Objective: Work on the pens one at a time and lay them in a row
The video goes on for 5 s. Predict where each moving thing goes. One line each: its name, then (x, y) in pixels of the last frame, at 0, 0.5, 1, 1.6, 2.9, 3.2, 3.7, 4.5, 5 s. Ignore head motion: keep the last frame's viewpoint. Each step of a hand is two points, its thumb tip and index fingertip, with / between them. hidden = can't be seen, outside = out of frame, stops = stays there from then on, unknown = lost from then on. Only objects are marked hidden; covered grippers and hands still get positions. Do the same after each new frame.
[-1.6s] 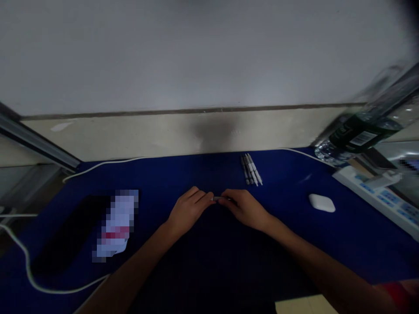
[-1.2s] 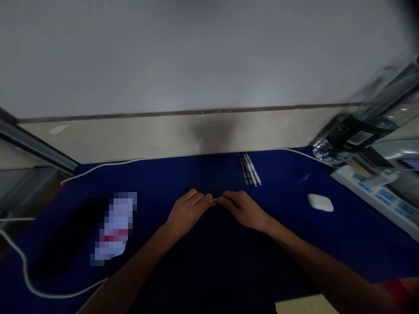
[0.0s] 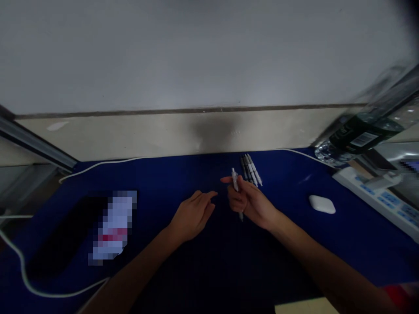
white pen with grey grip: (237, 193) (242, 192) (244, 190) (243, 195) (248, 186) stops
left hand: (210, 202)/(217, 195) (214, 204)/(219, 200) (215, 205)/(218, 199) (216, 205)/(218, 203) (219, 207)/(210, 215) stops
right hand: (234, 175)/(222, 182) (246, 164)/(244, 180) (255, 159)/(255, 184) (253, 164)/(258, 183) (257, 159)/(262, 178) (258, 159)/(263, 179) (261, 157)/(264, 178) (260, 160)/(264, 179) (258, 162)/(264, 179)

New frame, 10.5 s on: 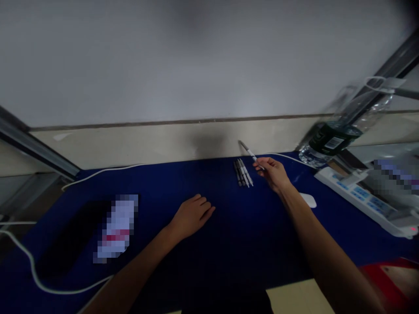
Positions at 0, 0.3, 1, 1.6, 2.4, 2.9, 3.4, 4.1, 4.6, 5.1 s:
white pen with grey grip: (252, 155) (258, 161) (251, 168) (248, 171) (240, 170) (232, 179) (214, 190) (207, 193) stops
bunch of black and white pens: (243, 173) (243, 173) (243, 173) (241, 172) (238, 167) (231, 175) (213, 186) (206, 185) stops
left hand: (215, 206)/(207, 215) (214, 206)/(207, 215) (226, 190)/(224, 195) (239, 171)/(235, 163) (242, 173)/(235, 165) (231, 183)/(230, 173) (207, 195)/(211, 186) (195, 201)/(185, 175) (199, 199)/(186, 179) (198, 198)/(187, 178)
right hand: (253, 157)/(258, 163) (261, 166)/(260, 165) (255, 174)/(255, 174) (251, 175)/(249, 176) (257, 167)/(256, 174) (251, 168)/(248, 172) (239, 176)/(236, 174) (225, 192)/(225, 174) (220, 195)/(224, 174) (216, 195)/(222, 174)

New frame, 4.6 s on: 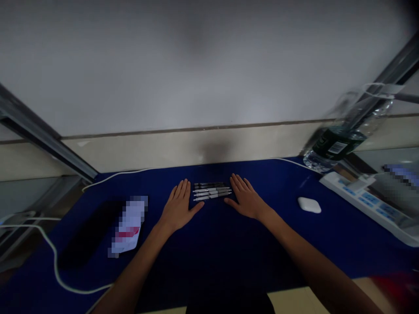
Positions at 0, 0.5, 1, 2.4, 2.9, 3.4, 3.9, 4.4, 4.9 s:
right hand: (223, 198)/(227, 178) (220, 198)/(226, 178) (221, 196)/(226, 179) (222, 194)/(226, 178) (221, 196)/(220, 180) (222, 196)/(219, 181) (221, 196)/(218, 182) stops

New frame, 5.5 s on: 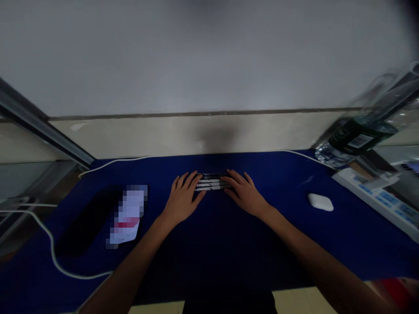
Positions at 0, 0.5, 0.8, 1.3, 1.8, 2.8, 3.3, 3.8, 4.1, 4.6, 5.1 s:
left hand: (204, 190)/(202, 175) (204, 189)/(201, 175) (205, 189)/(201, 175) (205, 190)/(200, 172) (206, 189)/(199, 171) (208, 192)/(193, 171) stops
right hand: (225, 189)/(220, 179) (226, 189)/(219, 177) (226, 189)/(219, 175) (226, 188)/(222, 173) (226, 187)/(227, 171) stops

